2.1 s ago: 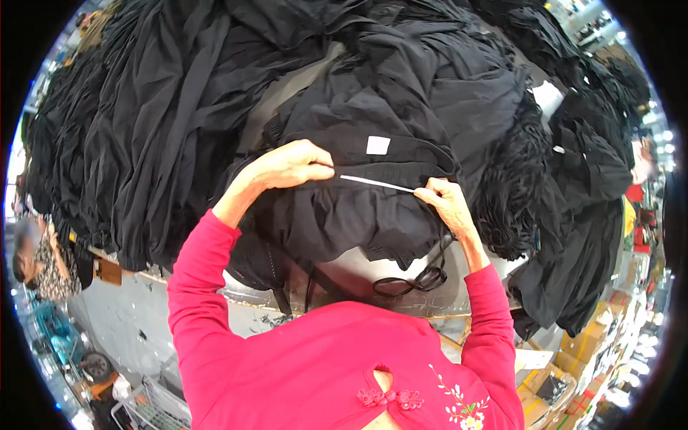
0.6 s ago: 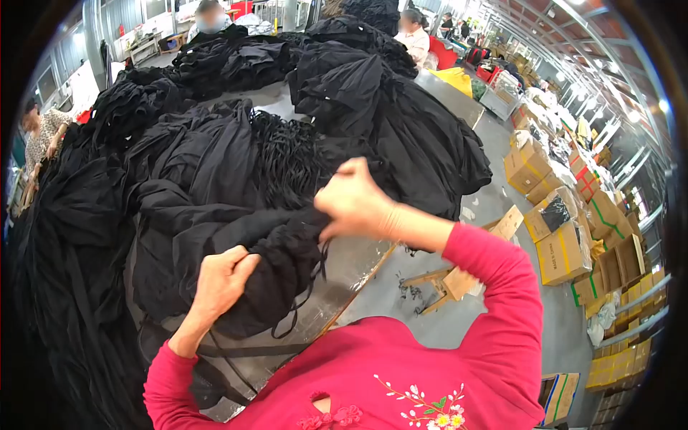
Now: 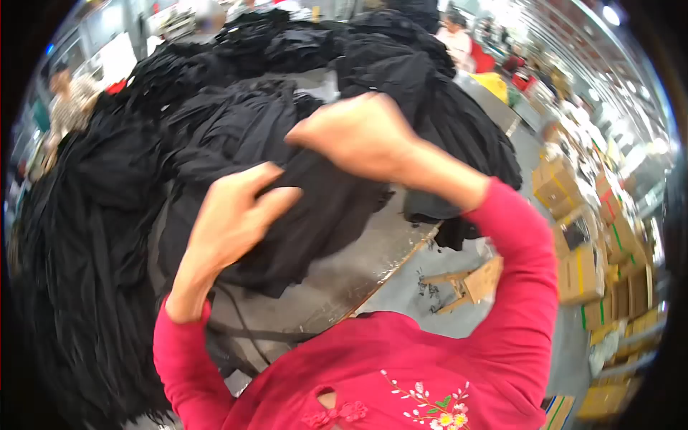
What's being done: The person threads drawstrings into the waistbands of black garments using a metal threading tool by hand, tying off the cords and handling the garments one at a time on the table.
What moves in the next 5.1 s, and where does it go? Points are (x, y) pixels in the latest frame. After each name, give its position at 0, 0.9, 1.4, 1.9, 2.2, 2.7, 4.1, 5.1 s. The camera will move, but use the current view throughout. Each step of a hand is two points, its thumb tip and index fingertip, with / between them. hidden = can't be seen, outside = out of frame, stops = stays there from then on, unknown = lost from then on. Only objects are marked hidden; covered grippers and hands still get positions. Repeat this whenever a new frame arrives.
black trousers with white label: (306, 215) (247, 258) (268, 258) (296, 255) (255, 285) (256, 282) (296, 266) (318, 251)
left hand: (295, 195)/(272, 197) (247, 276)/(234, 277) (306, 272)/(305, 270) (264, 295)/(245, 305) (227, 329)/(211, 339) (330, 309)/(308, 312) (278, 259)/(268, 251) (284, 265)/(268, 281)
right hand: (319, 140)/(304, 135) (269, 224)/(276, 195) (323, 263)/(326, 250) (367, 208)/(340, 190) (318, 244)/(295, 220) (307, 233)/(297, 229) (333, 236)/(338, 211) (374, 154)/(369, 149)

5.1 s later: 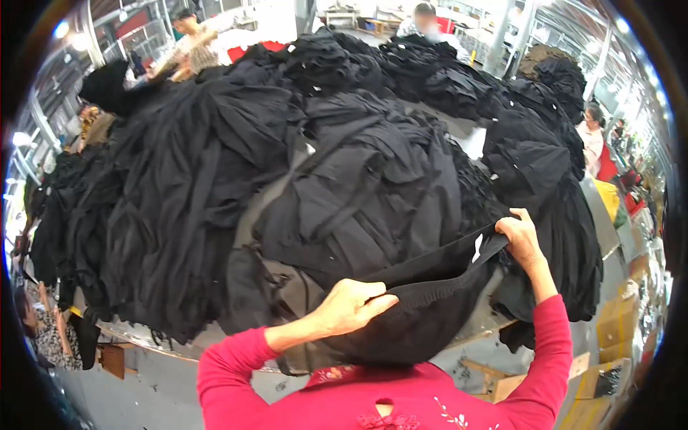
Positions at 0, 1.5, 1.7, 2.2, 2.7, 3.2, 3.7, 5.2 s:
black trousers with white label: (419, 301) (351, 287) (379, 322) (375, 313) (361, 314) (368, 315) (369, 314) (353, 314)
left hand: (391, 301)/(368, 306) (401, 319)/(395, 304) (372, 313)/(360, 305) (336, 312)/(319, 312) (337, 305)/(324, 304) (342, 309)/(327, 297) (346, 296)/(333, 292) (277, 246)/(279, 219)
right hand: (501, 237)/(500, 231) (396, 324)/(413, 311) (416, 318)/(432, 309) (456, 261)/(445, 251) (383, 307)/(389, 296) (406, 314)/(419, 302) (388, 296)/(410, 295) (349, 264)/(365, 277)

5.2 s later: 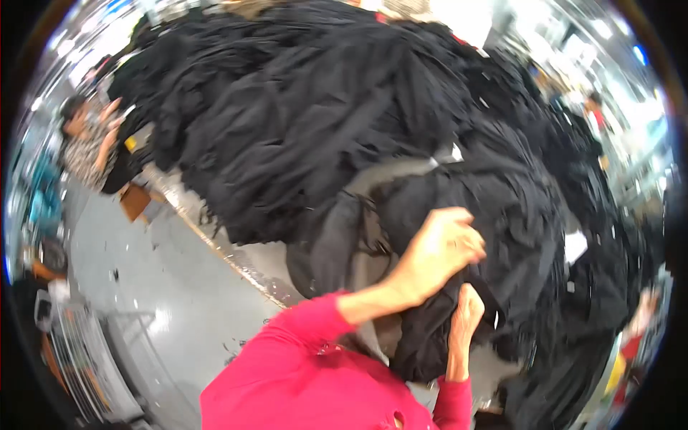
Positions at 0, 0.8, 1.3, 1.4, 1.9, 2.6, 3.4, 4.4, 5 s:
black trousers with white label: (435, 328) (405, 246) (423, 278) (423, 280) (432, 282) (470, 277) (454, 278) (449, 308) (436, 297)
metal threading tool: hidden (336, 139) (379, 150) (379, 151) (386, 166) (419, 107) (318, 98) (310, 116) (421, 185)
black drawstring: hidden hidden hidden hidden hidden hidden (421, 206) hidden (405, 261)
left hand: (468, 246)/(471, 219) (282, 100)/(298, 119) (326, 76)/(335, 99) (324, 76)/(336, 97) (378, 134)/(387, 158) (407, 109)/(419, 107) (307, 76)/(310, 99) (315, 116)/(294, 123) (421, 191)/(411, 197)
right hand: (464, 286)/(467, 304) (465, 280)/(489, 281) (415, 248)/(433, 224) (409, 234)/(428, 214) (383, 222)/(386, 220) (430, 296)/(443, 303) (504, 308)/(509, 318) (492, 313)/(491, 309) (437, 248)/(445, 236)

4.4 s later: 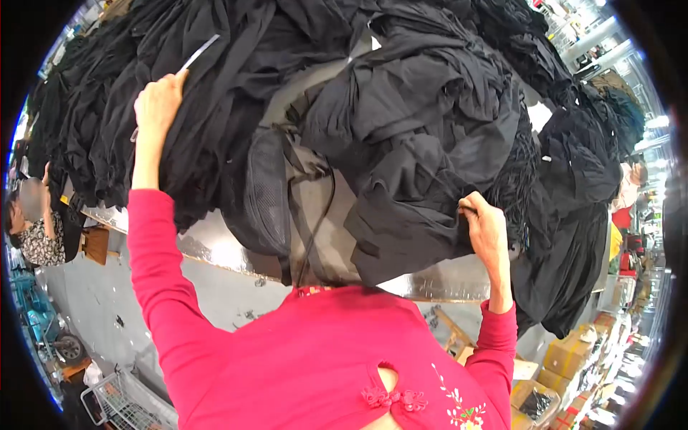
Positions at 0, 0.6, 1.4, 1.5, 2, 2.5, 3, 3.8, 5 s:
black trousers with white label: (414, 215) (387, 209) (445, 214) (462, 236) (510, 261) (488, 250) (533, 267) (484, 262) (458, 255)
metal threading tool: (177, 75) (338, 88) (380, 98) (385, 99) (410, 107) stops
black drawstring: hidden (344, 178) (574, 63) (574, 101) (529, 169) (507, 191) (514, 216) (493, 194) (478, 195)
left hand: (186, 72)/(171, 90) (338, 95)/(329, 105) (504, 56)/(508, 77) (539, 115)/(535, 146) (465, 160)/(448, 173) (500, 179)/(476, 185) (508, 223)/(496, 210) (488, 210)/(491, 206) (480, 181)/(469, 188)
right hand: (466, 209)/(464, 205) (376, 151)/(380, 135) (590, 26)/(562, 19) (586, 56)/(561, 49) (582, 159)/(565, 145) (543, 205)/(524, 192) (569, 237)/(548, 198) (476, 209)/(495, 167) (488, 191)/(482, 191)

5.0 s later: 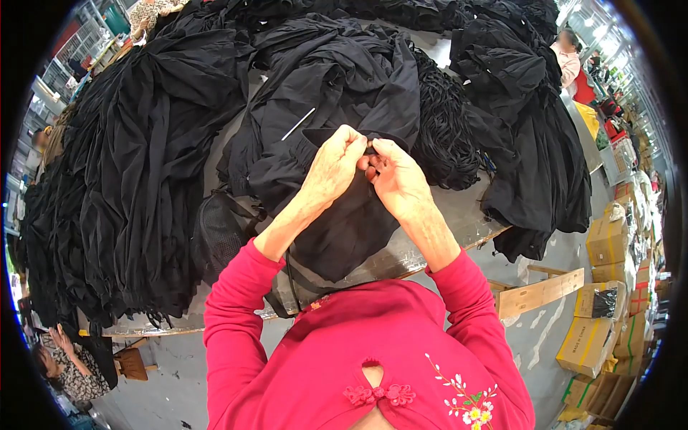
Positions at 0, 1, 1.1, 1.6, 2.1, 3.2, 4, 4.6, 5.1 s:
black trousers with white label: (344, 210) (357, 150) (367, 151) (335, 163) (164, 17) (136, 202) stops
metal threading tool: (299, 124) (299, 124) (299, 124) (299, 124) (299, 124) (194, 157) (295, 171) (220, 389) (231, 137)
black trousers with elastic waistband: hidden hidden hidden hidden (305, 132) (305, 132) (316, 129) (276, 137) (294, 137)
left hand: (365, 138)/(362, 150) (385, 228)/(374, 212) (376, 257)/(359, 252) (218, 177)/(229, 151) (20, 244)/(19, 251) (173, 189)/(184, 180) (301, 182)/(306, 182) (207, 371)/(186, 317) (214, 142)/(211, 146)
right hand: (378, 141)/(375, 145) (391, 47)/(383, 42) (441, 41)/(430, 29) (453, 115)/(447, 106) (42, 208)/(35, 198) (207, 164)/(209, 174) (285, 146)/(277, 136) unknown

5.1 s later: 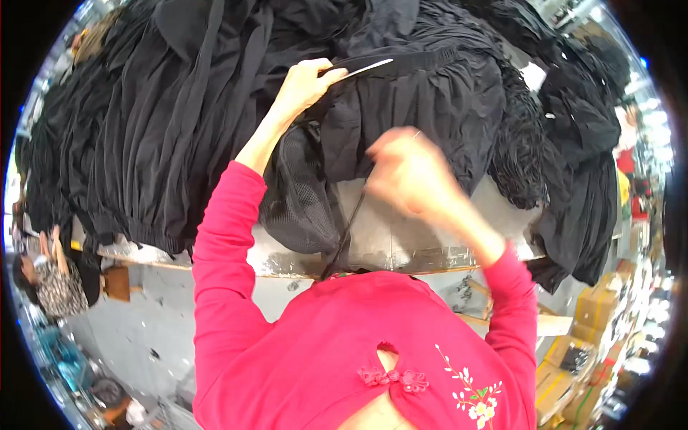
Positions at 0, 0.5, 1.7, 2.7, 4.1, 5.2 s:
metal threading tool: (349, 74) (374, 66) (511, 163) (517, 103) (376, 149) (410, 143)
black trousers with elastic waistband: (409, 102) (410, 122) stops
black drawstring: hidden hidden (516, 186) (488, 134) (426, 169) (406, 219)
black mesh bag: (296, 193) (297, 164) hidden hidden (300, 135) (300, 135)
left hand: (345, 72)/(331, 75) (351, 74)/(338, 80) (519, 173)/(513, 177) (490, 111)/(469, 125) (358, 165)/(342, 180) (397, 159)/(397, 174)
right hand: (388, 185)/(383, 157) (285, 197)/(272, 174) (520, 186)/(522, 184) (492, 134)/(497, 95) (501, 161)/(502, 180) (425, 153)/(417, 159)

